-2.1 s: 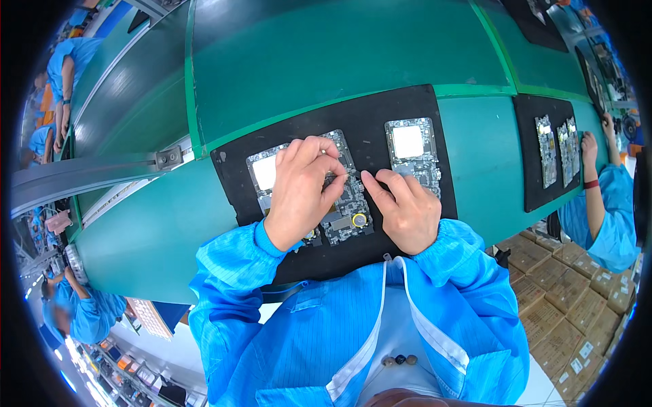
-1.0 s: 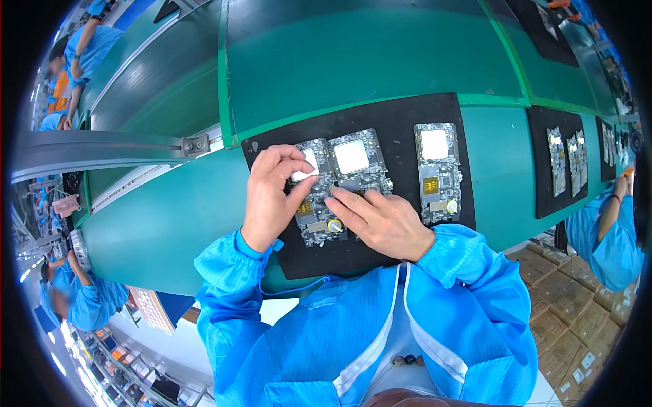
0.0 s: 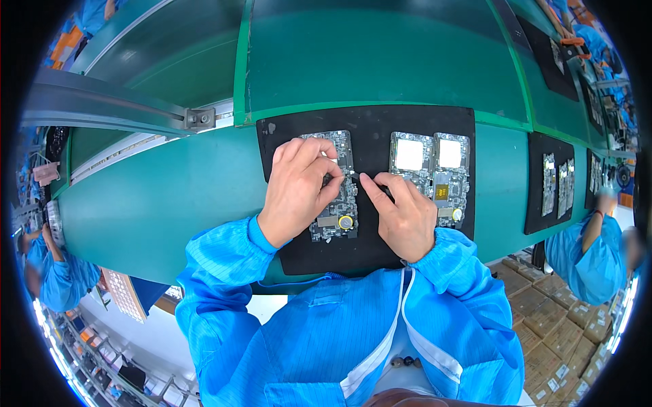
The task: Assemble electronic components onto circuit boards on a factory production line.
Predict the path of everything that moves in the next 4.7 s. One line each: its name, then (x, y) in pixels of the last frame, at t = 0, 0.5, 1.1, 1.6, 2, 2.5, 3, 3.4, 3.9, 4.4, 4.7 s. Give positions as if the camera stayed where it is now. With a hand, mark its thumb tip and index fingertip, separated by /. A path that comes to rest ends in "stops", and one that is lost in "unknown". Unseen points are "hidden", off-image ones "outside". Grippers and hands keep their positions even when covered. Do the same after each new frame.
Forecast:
black foam tray: (369, 188) (369, 188) (369, 188) (369, 188) (369, 188) (369, 188) (369, 188) (369, 188) (392, 130) (353, 7) (376, 1)
circuit board with metal shield: (330, 187) (331, 187) (330, 187) (330, 188) (330, 187) (331, 187) (330, 187) (330, 187) (349, 118) outside outside
circuit board with metal shield: (412, 180) (412, 180) (412, 180) (412, 180) (412, 180) (412, 180) (412, 180) (412, 180) (425, 124) outside outside
circuit board with metal shield: (450, 179) (450, 179) (450, 179) (450, 179) (450, 179) (450, 179) (450, 179) (450, 179) (466, 124) (410, 0) outside
thin black stick tool: hidden hidden hidden hidden hidden (364, 177) (362, 184) (488, 200) (503, 134) hidden hidden
right hand: (388, 204)/(363, 175) (385, 205)/(361, 177) (372, 210)/(362, 179) (382, 211)/(360, 179) (374, 211)/(362, 180) (388, 209)/(367, 176) (392, 210)/(368, 182) (480, 200)/(488, 185) (499, 137)/(483, 125) (542, 209)/(539, 208) (547, 222)/(541, 223)

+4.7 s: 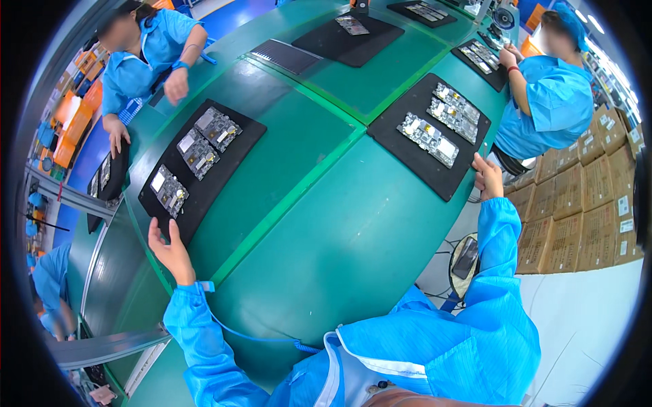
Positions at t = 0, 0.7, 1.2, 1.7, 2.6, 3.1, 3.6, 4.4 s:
black foam tray: (198, 163) (175, 105) (175, 105) (175, 105) (175, 105) (175, 105) hidden hidden
black foam tray: (430, 133) (444, 142) (354, 193) (245, 259) (309, 282) (298, 287) stops
circuit board with metal shield: (169, 190) (153, 122) (153, 122) (153, 122) hidden hidden hidden hidden
circuit board with metal shield: (198, 153) (177, 95) (177, 95) (177, 95) hidden hidden hidden hidden
circuit board with metal shield: (218, 128) (193, 80) (193, 80) (193, 80) hidden hidden hidden hidden
circuit board with metal shield: (428, 139) (448, 144) (372, 229) (280, 250) (335, 262) (324, 262) (321, 268) (328, 265)
circuit board with metal shield: (453, 120) (468, 119) (362, 154) (215, 245) (288, 295) (274, 300) (281, 288) (281, 288)
circuit board with metal shield: (456, 104) (467, 104) (337, 120) (180, 256) (264, 331) (256, 332) (263, 317) (263, 317)
thin black stick tool: hidden hidden (431, 159) (361, 182) (377, 216) (365, 226) (353, 265) (337, 236)
left hand: (170, 221)/(153, 220) (251, 250)/(249, 239) (270, 238)/(284, 230) (226, 304)/(239, 297) (266, 331)/(246, 316) (266, 334)/(235, 324) (297, 281)/(285, 270) (324, 257)/(319, 254)
right hand: (475, 153)/(474, 157) (492, 156)/(490, 157) (424, 175)/(409, 163) (352, 195)/(340, 194) (377, 235)/(363, 204) (361, 232)/(350, 204) (354, 272)/(339, 247) (341, 242)/(332, 234)

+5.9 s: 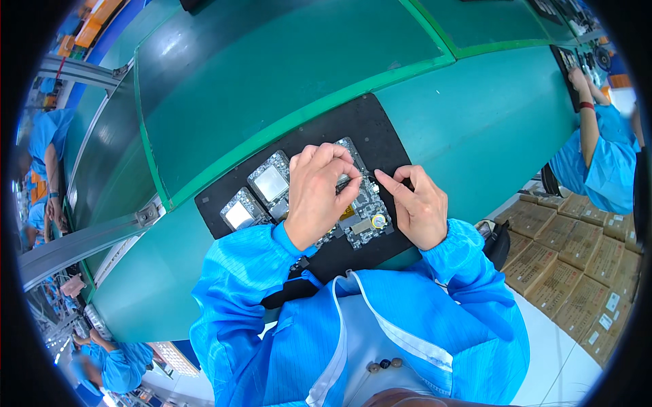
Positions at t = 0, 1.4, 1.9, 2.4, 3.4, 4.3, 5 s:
circuit board with metal shield: (359, 193) (353, 186) (360, 158) (355, 160) stops
circuit board with metal shield: (290, 201) (290, 201) (300, 204) (299, 204) (300, 204) (302, 203) (322, 219)
left hand: (355, 182)/(351, 180) (280, 189)/(272, 179) (300, 193)/(296, 189) (301, 192)/(296, 188) (300, 192)/(296, 188) (301, 191)/(297, 188) (258, 192)/(255, 179)
right hand: (402, 193)/(378, 172) (357, 252)/(342, 221) (362, 207)/(332, 183) (349, 200)/(321, 179) (351, 209)/(322, 182) (347, 206)/(321, 181) (345, 240)/(328, 208)

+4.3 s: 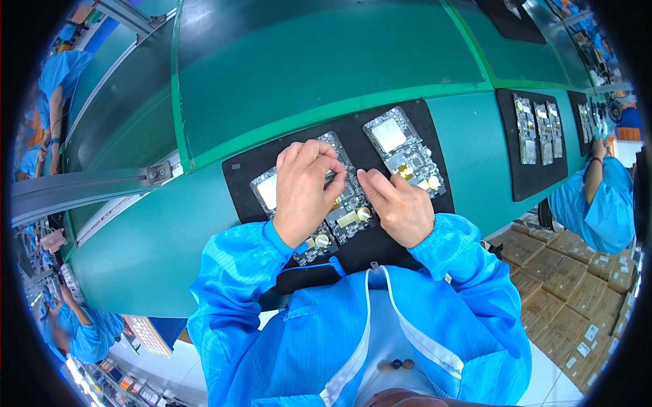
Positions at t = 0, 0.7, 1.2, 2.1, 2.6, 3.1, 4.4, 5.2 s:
black foam tray: (341, 193) (341, 193) (341, 193) (341, 193) (341, 193) (341, 193) (340, 191) (331, 127)
circuit board with metal shield: (404, 155) (404, 155) (404, 155) (404, 155) (404, 155) (404, 155) (412, 151) (418, 75)
circuit board with metal shield: (341, 188) (357, 208) (377, 184) (377, 184) (377, 184) (377, 184) (380, 185) (376, 107)
circuit board with metal shield: (291, 216) (291, 216) (299, 215) (299, 214) (299, 214) (301, 214) (332, 199) (322, 118)
thin black stick tool: hidden hidden (350, 210) (321, 192) (321, 192) (322, 194) (457, 193) (481, 131)
left hand: (339, 177)/(336, 173) (296, 169)/(297, 155) (297, 203)/(293, 197) (301, 204)/(297, 200) (300, 203)/(296, 200) (300, 203)/(297, 200) (246, 205)/(226, 192) (226, 134)/(227, 128)
right hand: (378, 200)/(360, 171) (372, 232)/(365, 198) (374, 227)/(347, 210) (351, 208)/(323, 189) (352, 212)/(323, 189) (350, 212)/(323, 192) (442, 196)/(453, 170) (471, 130)/(466, 119)

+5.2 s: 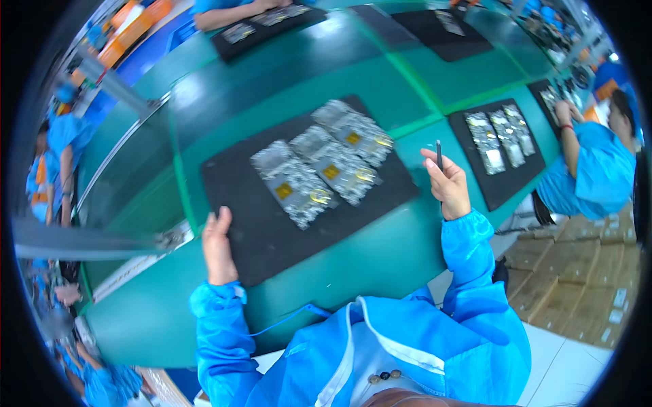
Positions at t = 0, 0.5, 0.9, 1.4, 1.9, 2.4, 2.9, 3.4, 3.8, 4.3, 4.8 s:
black foam tray: (304, 188) (264, 94) (270, 90) (270, 90) (270, 90) (270, 90) (270, 90) hidden hidden hidden hidden
black foam tray: (497, 149) (497, 149) (497, 149) (500, 150) (469, 175) (343, 201) (328, 244) (324, 248) (326, 244) stops
circuit board with metal shield: (354, 132) (296, 45) (298, 45) (298, 45) (298, 45) (298, 45) hidden hidden hidden hidden hidden
circuit board with metal shield: (335, 165) (282, 67) (288, 66) (288, 66) (288, 66) (288, 66) hidden hidden hidden hidden hidden
circuit board with metal shield: (293, 183) (255, 88) (260, 87) (260, 87) (260, 87) (260, 87) hidden hidden hidden hidden hidden
circuit board with metal shield: (485, 142) (485, 142) (485, 142) (485, 142) (458, 214) (367, 258) (394, 242) (386, 247) (369, 240) (365, 234) (370, 229)
circuit board with metal shield: (506, 138) (506, 138) (506, 138) (509, 137) (475, 165) (329, 211) (339, 259) (335, 262) (331, 264) (322, 257) (325, 238)
circuit board with metal shield: (520, 129) (520, 129) (520, 129) (523, 130) (476, 124) (283, 177) (291, 291) (281, 294) (291, 286) (291, 283) (292, 253)
thin black stick tool: (439, 159) hidden hidden hidden (529, 185) (443, 175) (414, 181) (419, 234) (385, 249) hidden hidden
left hand: (222, 205)/(223, 199) (206, 118)/(213, 121) (195, 159)/(190, 152) (234, 165)/(231, 157) (300, 189)/(303, 177) (265, 220)/(289, 219) (327, 316)/(345, 323) (310, 341)/(325, 338) (333, 333)/(338, 322) (290, 308)/(266, 282) (295, 259)/(281, 235)
right hand: (429, 160)/(424, 152) (522, 187)/(521, 189) (527, 179)/(527, 183) (528, 169)/(525, 171) (517, 183)/(506, 176) (435, 168)/(416, 170) (399, 193)/(396, 158) (409, 258)/(410, 203) (380, 277)/(384, 217) (357, 298)/(347, 255) (359, 287)/(354, 243)

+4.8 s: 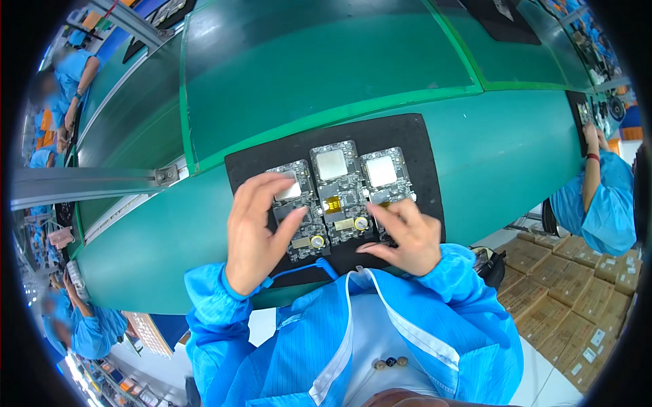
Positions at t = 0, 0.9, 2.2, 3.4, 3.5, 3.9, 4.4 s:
circuit board with metal shield: (390, 191) (393, 199) (394, 198) (389, 189) (387, 191) (415, 188) (416, 187)
thin black stick tool: hidden (419, 196) (431, 197) hidden hidden (397, 198) hidden
left hand: (302, 211)/(291, 181) (392, 190)/(392, 182) (392, 190)/(390, 184) (338, 175)/(336, 165) (338, 182)/(336, 171) (343, 180)/(342, 174) (350, 183)/(347, 177)
right hand: (365, 253)/(371, 204) (411, 194)/(405, 182) (425, 205)/(416, 181) (391, 228)/(372, 207) (383, 233)/(359, 212) (400, 219)/(381, 189) (389, 226)/(372, 203)

